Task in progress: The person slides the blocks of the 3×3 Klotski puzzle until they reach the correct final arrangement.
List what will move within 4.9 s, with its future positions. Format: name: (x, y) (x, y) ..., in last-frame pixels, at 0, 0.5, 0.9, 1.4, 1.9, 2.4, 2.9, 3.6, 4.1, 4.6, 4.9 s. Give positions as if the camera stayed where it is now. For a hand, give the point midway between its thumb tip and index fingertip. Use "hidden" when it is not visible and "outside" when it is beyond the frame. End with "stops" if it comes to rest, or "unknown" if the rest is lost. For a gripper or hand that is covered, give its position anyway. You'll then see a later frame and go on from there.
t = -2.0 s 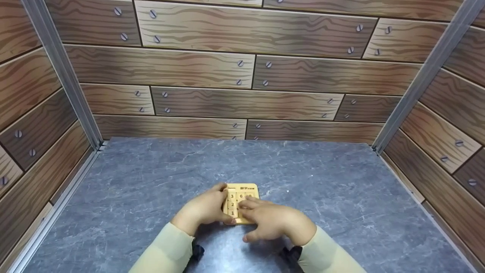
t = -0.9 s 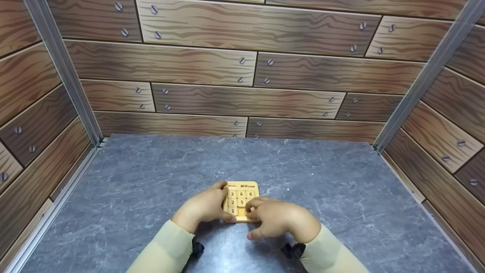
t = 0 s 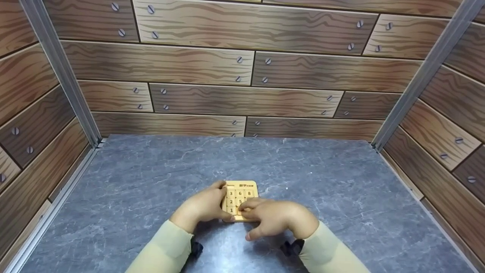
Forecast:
right hand: (249, 227) (254, 215) (256, 220) (260, 229) (257, 207) (258, 210) (258, 216) (248, 209) (252, 208) (258, 206) (245, 202)

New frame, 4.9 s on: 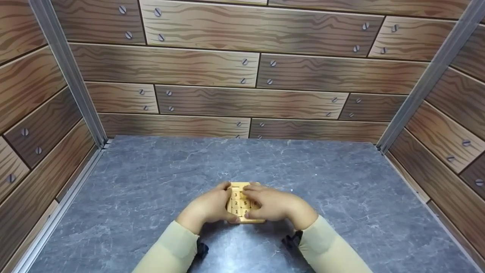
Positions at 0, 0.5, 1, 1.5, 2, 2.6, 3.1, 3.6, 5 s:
wooden tile numbered 3: (236, 195) (239, 194) (246, 195) hidden hidden (245, 195) stops

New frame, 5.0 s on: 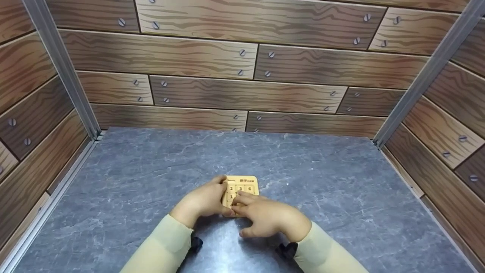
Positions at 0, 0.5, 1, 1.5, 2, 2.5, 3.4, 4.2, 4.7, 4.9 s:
right hand: (243, 221) (261, 219) (255, 221) (253, 222) (260, 212) (260, 215) (259, 199) (258, 207) (257, 213) (255, 208)

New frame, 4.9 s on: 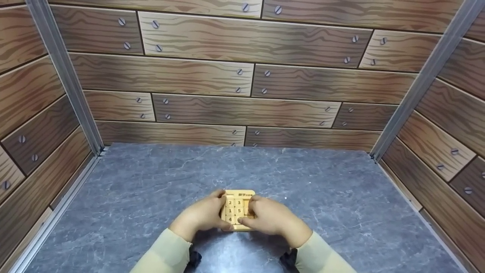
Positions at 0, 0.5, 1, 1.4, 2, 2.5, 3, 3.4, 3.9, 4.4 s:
right hand: (253, 222) (247, 209) (248, 212) (254, 214) (242, 212) (238, 216) (246, 214) (247, 214) (239, 221) (240, 217)

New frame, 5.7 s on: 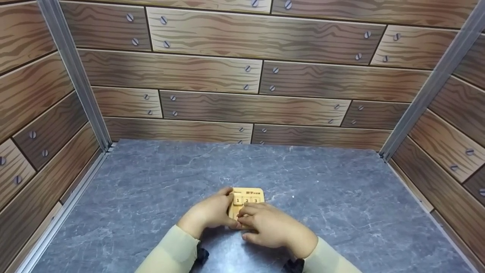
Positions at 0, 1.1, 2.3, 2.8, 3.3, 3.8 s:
right hand: (247, 228) (258, 233) (250, 232) (268, 233) (263, 233) (260, 235)

